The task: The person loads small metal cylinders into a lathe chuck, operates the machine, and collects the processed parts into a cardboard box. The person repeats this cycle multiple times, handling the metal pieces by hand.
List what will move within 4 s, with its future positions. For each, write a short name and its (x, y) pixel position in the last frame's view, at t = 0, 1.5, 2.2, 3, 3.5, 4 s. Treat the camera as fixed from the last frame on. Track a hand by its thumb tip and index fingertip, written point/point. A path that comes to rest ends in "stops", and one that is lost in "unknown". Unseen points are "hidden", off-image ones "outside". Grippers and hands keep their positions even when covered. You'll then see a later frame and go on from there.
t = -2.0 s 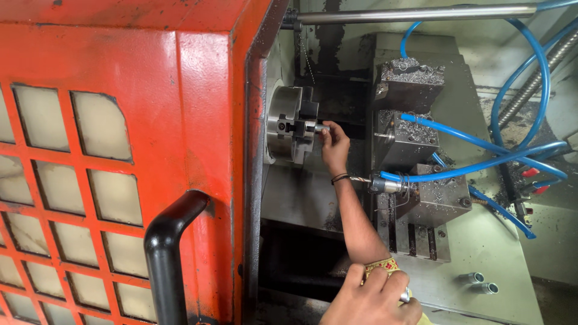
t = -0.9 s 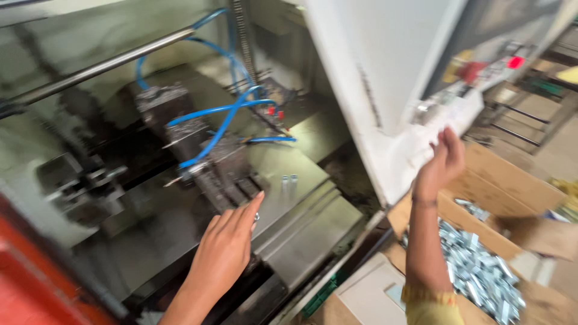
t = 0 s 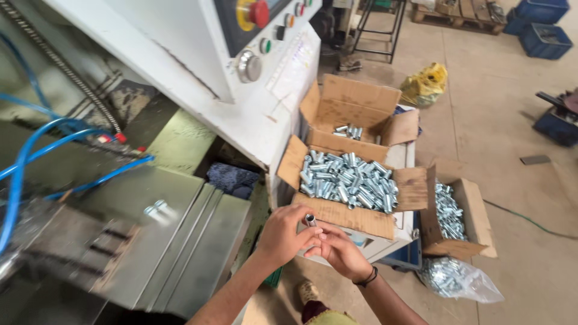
handful of metal cylinders: hidden hidden (339, 191) (332, 188) (366, 188) (361, 181)
left hand: (317, 229)/(311, 215) (339, 202)/(335, 184) (341, 193)/(338, 185) (323, 182)/(324, 175) (342, 181)/(355, 180) (348, 180)/(365, 180)
right hand: (321, 233)/(306, 223) (348, 201)/(344, 171) (345, 200)/(339, 182) (357, 175)/(360, 163) (368, 169)/(371, 161) (368, 180)/(369, 164)

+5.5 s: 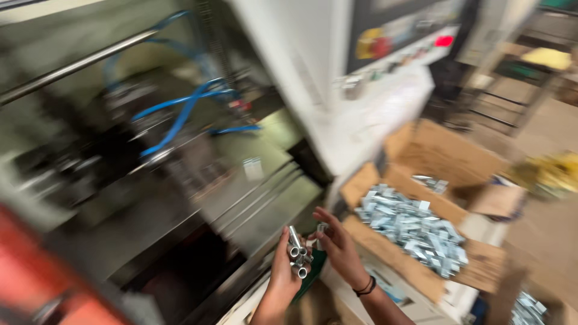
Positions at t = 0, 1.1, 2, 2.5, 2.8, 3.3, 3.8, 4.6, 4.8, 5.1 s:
small metal cylinder: hidden (79, 160) (97, 160) (94, 163) (93, 165) (90, 169) hidden hidden hidden hidden
handful of metal cylinders: (299, 254) (162, 203) (149, 212) (147, 210) (146, 209) (146, 210) (149, 210) (160, 207) (164, 206) (159, 204)
small metal cylinder: (321, 235) (128, 200) (109, 147) (87, 164) (87, 164) (82, 165) (85, 165) (87, 166) (86, 165) (82, 163)
left hand: (284, 227)/(299, 239) (144, 181)/(160, 186) (129, 193)/(150, 195) (125, 189)/(146, 192) (125, 189)/(147, 191) (126, 189)/(148, 190) (131, 190)/(151, 191) (143, 189)/(162, 190) (147, 189)/(164, 190) (142, 184)/(160, 187)
right hand: (318, 234)/(317, 211) (124, 190)/(123, 190) (110, 148)/(113, 144) (90, 161)/(90, 155) (94, 163)/(94, 156) (89, 156)/(87, 155) (87, 160)/(85, 157) (92, 166)/(87, 160) (90, 165)/(85, 159) (83, 162)/(78, 155)

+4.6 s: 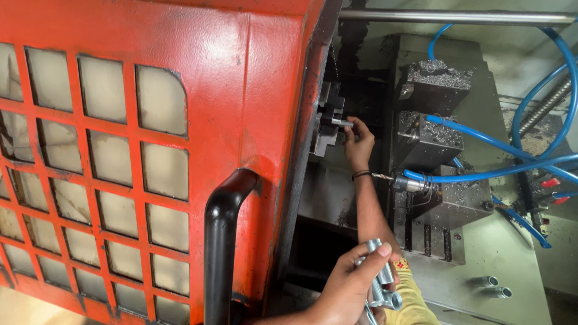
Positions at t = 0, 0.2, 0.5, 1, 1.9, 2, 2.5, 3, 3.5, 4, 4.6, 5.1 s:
handful of metal cylinders: (379, 283) (381, 284) (383, 285) (376, 299) outside outside outside outside outside outside outside outside
small metal cylinder: (342, 123) (343, 123) (343, 122) (353, 126) stops
left hand: (384, 248)/(395, 260) (386, 249)/(395, 261) (390, 249)/(400, 263) (384, 257)/(393, 264) outside outside outside outside outside outside outside outside
right hand: (345, 127)/(347, 118) (345, 126)/(348, 117) (344, 122)/(347, 112) (374, 241)/(368, 230) outside outside outside outside outside outside outside outside

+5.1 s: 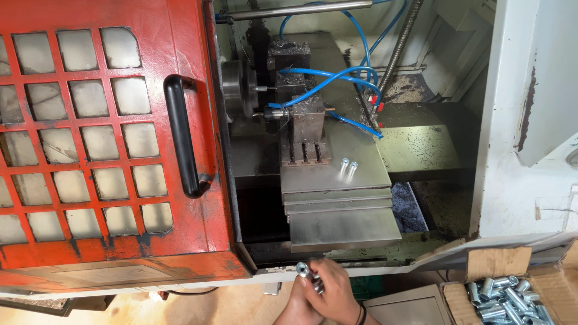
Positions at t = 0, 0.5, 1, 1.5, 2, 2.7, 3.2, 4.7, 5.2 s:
handful of metal cylinders: (317, 283) (294, 265) (292, 208) (287, 135) (290, 141) (290, 140) (298, 146) (419, 252) (427, 258)
small metal cylinder: (262, 88) (262, 88) (262, 88) (262, 88) (274, 95) hidden hidden (569, 201) hidden
small metal cylinder: (303, 270) (321, 245) (341, 201) (278, 117) (285, 90) (261, 96) (262, 97) hidden hidden
left hand: (308, 266)/(320, 270) (291, 255)/(301, 245) (291, 189)/(304, 189) (289, 125)/(288, 120) (292, 130)/(291, 127) (293, 128)/(292, 127) (301, 134)/(299, 132) (432, 239)/(435, 236) (435, 238)/(449, 243)
right hand: (303, 279)/(309, 267) (320, 255)/(322, 243) (346, 205)/(343, 198) (279, 113)/(277, 112) (286, 88)/(286, 86) (265, 88)/(263, 85) (265, 95)/(265, 88) outside outside

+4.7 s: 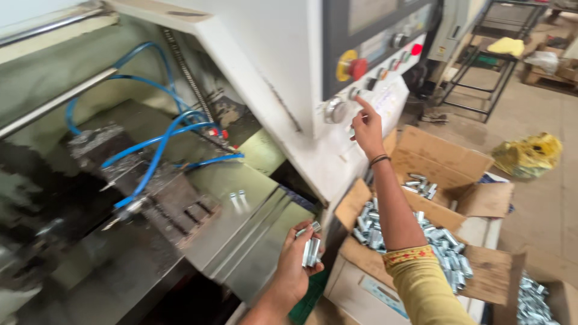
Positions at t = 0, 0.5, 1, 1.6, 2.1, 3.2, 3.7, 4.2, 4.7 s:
handful of metal cylinders: (310, 246) (318, 243) (253, 286) (201, 308) (181, 278) (161, 256) (163, 257) (149, 267) hidden
small metal cylinder: hidden hidden (241, 267) (205, 294) (221, 271) (220, 261) (214, 252) (131, 269) (50, 207)
left hand: (309, 228)/(310, 223) (311, 224)/(322, 218) (235, 262)/(253, 257) (195, 279)/(208, 279) (182, 262)/(188, 252) (150, 241)/(158, 229) (172, 243)/(177, 233) (144, 270)/(138, 240) (143, 259)/(134, 243)
right hand: (356, 117)/(355, 97) (403, 161)/(392, 151) (261, 270)/(244, 255) (231, 284)/(228, 273) (241, 262)/(240, 254) (241, 252)/(239, 247) (239, 242)/(232, 239) (152, 267)/(148, 263) (71, 203)/(66, 200)

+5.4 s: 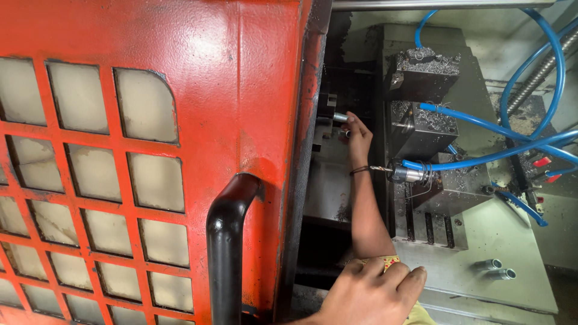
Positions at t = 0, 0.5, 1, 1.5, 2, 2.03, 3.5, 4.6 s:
handful of metal cylinders: hidden hidden hidden hidden outside outside outside (441, 318)
small metal cylinder: (344, 132) (340, 135) (343, 160) (346, 191) (350, 232) (365, 252) hidden hidden
left hand: (408, 298)/(410, 270) (409, 302)/(414, 270) (422, 311)/(422, 285) (430, 313)/(437, 290) (413, 321)/(440, 293) (411, 323)/(442, 298) outside (434, 322)/(455, 304)
right hand: (351, 118)/(348, 112) (344, 113)/(340, 108) (342, 117)/(340, 112) (343, 113)/(338, 111) (358, 204)/(352, 194) (376, 225)/(370, 211) outside outside/(424, 324)

